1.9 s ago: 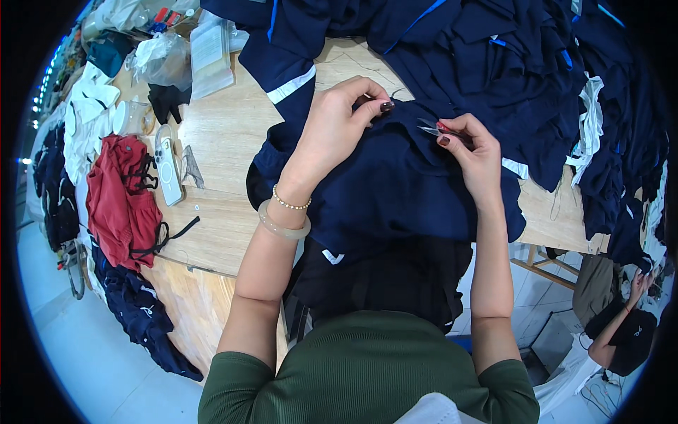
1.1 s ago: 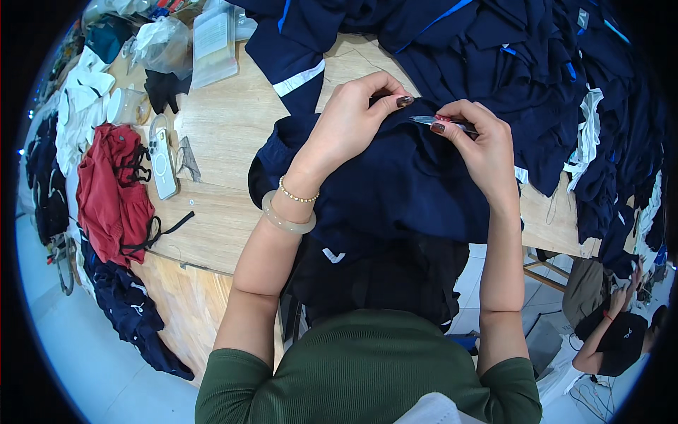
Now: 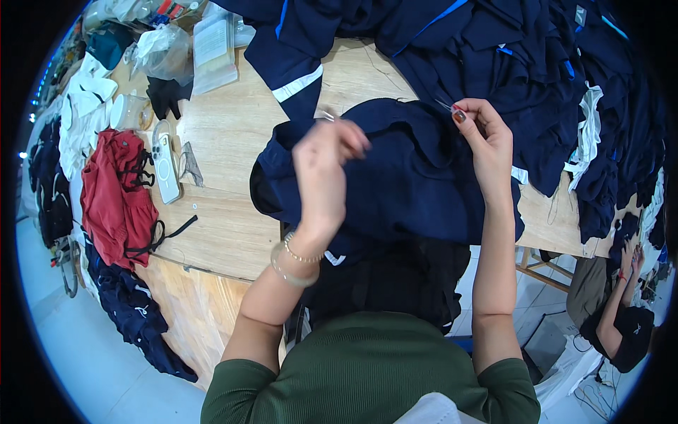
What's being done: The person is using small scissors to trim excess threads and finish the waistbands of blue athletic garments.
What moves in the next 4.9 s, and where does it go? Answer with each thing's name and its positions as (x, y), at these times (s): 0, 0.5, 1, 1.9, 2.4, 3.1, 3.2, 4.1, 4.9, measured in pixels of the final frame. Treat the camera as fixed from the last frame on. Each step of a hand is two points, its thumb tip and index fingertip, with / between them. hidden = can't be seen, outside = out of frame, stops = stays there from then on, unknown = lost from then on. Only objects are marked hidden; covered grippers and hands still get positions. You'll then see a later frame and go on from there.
navy blue athletic shorts: (390, 178) (399, 180) (406, 185) (399, 187) (401, 191) (402, 193) (403, 193) (410, 194) (411, 196)
small red thread snips: (453, 110) (469, 156) (469, 177) (435, 199) (444, 190) (440, 188) (445, 185) (482, 176) (458, 168)
left hand: (330, 111)/(354, 129) (376, 125)/(392, 130) (380, 136)/(394, 140) (381, 139)/(394, 140) (398, 154)/(402, 142) (397, 157)/(401, 147) (401, 158)/(401, 144) (400, 150)/(415, 151) (403, 155)/(416, 155)
right hand: (454, 113)/(453, 109) (443, 146)/(446, 136) (436, 163)/(437, 149) (428, 176)/(426, 165) (433, 196)/(425, 203) (429, 194)/(423, 197) (437, 190)/(430, 189) (466, 178)/(485, 171) (447, 175)/(468, 170)

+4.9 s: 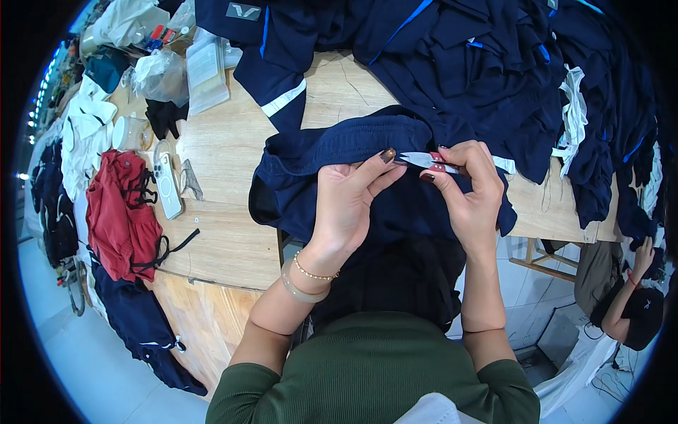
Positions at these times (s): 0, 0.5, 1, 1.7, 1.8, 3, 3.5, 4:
navy blue athletic shorts: (392, 193) (390, 192) (408, 140) (391, 182) (388, 182) stops
small red thread snips: (435, 162) (466, 141) (375, 224) (427, 142) (427, 145) (427, 130) (425, 127) (419, 122)
left hand: (380, 155)/(393, 154) (348, 134)/(391, 137) (296, 127)/(392, 153) (334, 160)/(359, 172) (361, 180)/(358, 203) (364, 126)/(362, 125) (379, 135)/(375, 126) (372, 122)/(375, 116)
right hand: (426, 170)/(446, 163) (436, 152)/(457, 118) (391, 203)/(363, 170) (401, 140)/(395, 139) (403, 145)/(397, 142) (402, 132)/(399, 136) (400, 130)/(398, 134) (402, 126)/(403, 119)

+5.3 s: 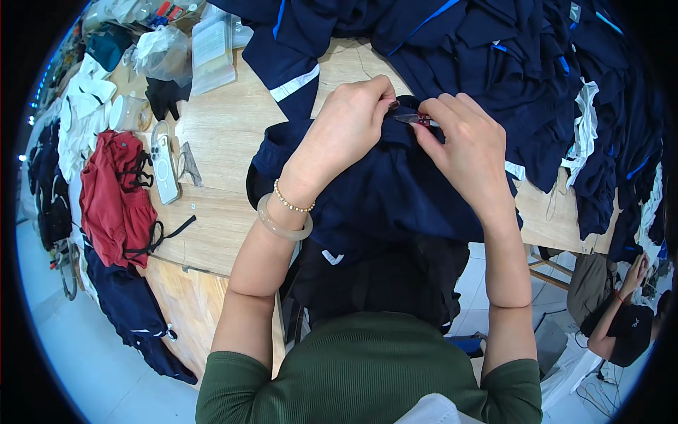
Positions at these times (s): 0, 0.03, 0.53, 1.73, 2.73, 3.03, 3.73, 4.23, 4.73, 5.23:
small red thread snips: (422, 119) (422, 119) (425, 118) (471, 126) (471, 135) (467, 118) (435, 120) (435, 121) (431, 120) (453, 104)
left hand: (387, 97)/(385, 97) (386, 97)/(385, 97) (384, 97)/(384, 96) (370, 96)/(371, 104) (382, 127)/(384, 122) (386, 110)/(387, 107) (391, 107)/(392, 103) stops
right hand: (423, 124)/(430, 118) (423, 125)/(430, 118) (428, 125)/(434, 116) (466, 129)/(468, 123) (468, 139)/(471, 133) (463, 120)/(470, 115) (432, 125)/(445, 118) (433, 125)/(445, 119) (427, 128)/(441, 119) (449, 110)/(453, 106)

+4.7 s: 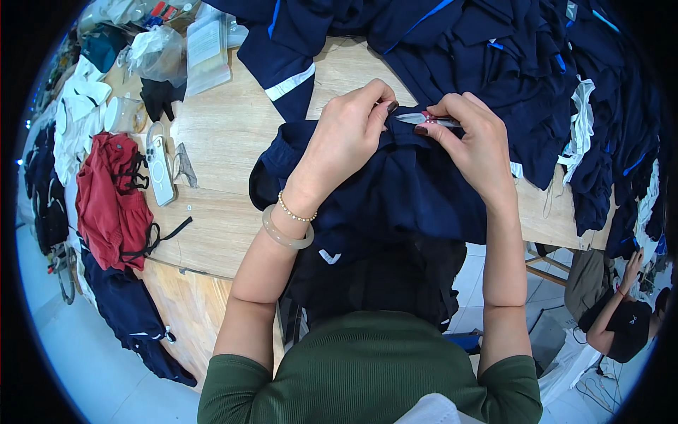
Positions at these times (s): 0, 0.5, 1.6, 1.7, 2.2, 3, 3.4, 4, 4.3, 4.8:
small red thread snips: (428, 119) (450, 102) (447, 113) (439, 115) (422, 115) (457, 134) (446, 137) stops
left hand: (384, 104)/(387, 102) (385, 101)/(387, 98) (389, 100)/(391, 100) (387, 97)/(389, 97) (387, 99)/(389, 100) (385, 121)/(384, 98) stops
right hand: (424, 127)/(438, 117) (446, 108)/(450, 104) (439, 118)/(446, 108) (435, 122)/(444, 113) (423, 122)/(433, 115) (449, 144)/(461, 124) (433, 150)/(447, 129) stops

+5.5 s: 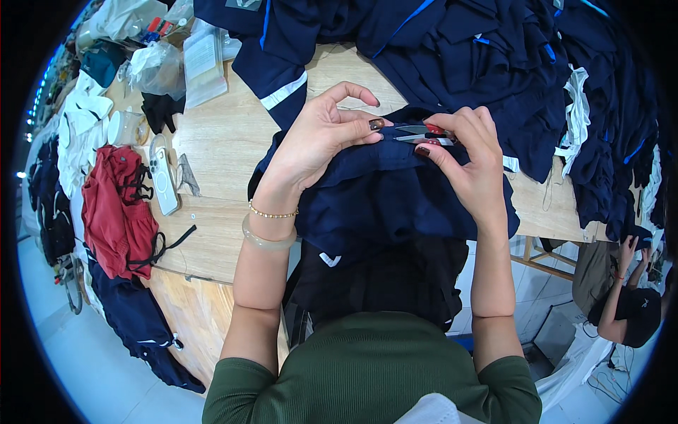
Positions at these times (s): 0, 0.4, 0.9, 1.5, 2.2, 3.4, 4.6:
small red thread snips: (432, 134) (454, 116) (471, 100) (420, 108) (443, 141) (432, 143) hidden
right hand: (421, 149)/(432, 126) (427, 132)/(432, 103) (430, 106)/(431, 101) (401, 107)/(404, 106) (436, 151)/(453, 140) (426, 156)/(445, 138) (417, 122)/(417, 128)

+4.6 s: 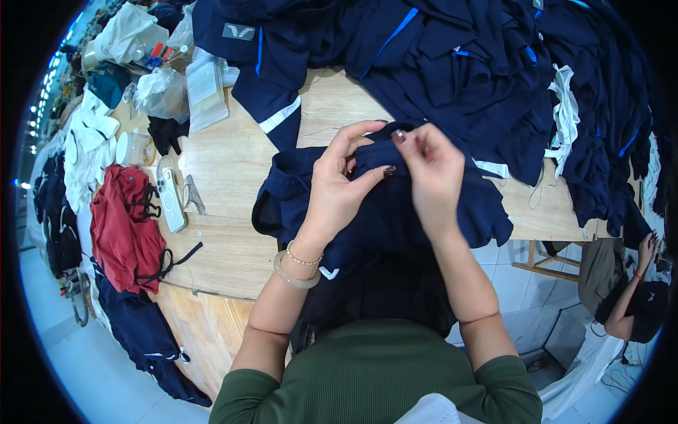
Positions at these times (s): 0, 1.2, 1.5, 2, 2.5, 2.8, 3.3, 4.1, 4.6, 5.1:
navy blue athletic shorts: (386, 199) (381, 202) (381, 203) (379, 200) (379, 200) (380, 200) (379, 202) (376, 195) (370, 191) (375, 197)
small red thread snips: hidden (436, 141) (428, 177) (441, 151) (434, 155) (427, 156) (425, 159) (433, 144) (490, 135) hidden
left hand: (390, 170)/(380, 124) (391, 178)/(392, 152) (388, 179)/(390, 156) (385, 173)/(385, 158) (386, 173)/(384, 156) (386, 175)/(384, 155) (385, 172)/(383, 155) (292, 172)/(269, 176) (241, 162)/(250, 151) (160, 164)/(171, 150)
right hand: (400, 138)/(401, 144) (408, 149)/(411, 157) (409, 164)/(400, 149) (432, 160)/(445, 150) (422, 168)/(438, 150) (415, 170)/(432, 150) (417, 168)/(432, 154) (430, 145)/(434, 141) (472, 126)/(475, 127) (558, 122)/(547, 120)

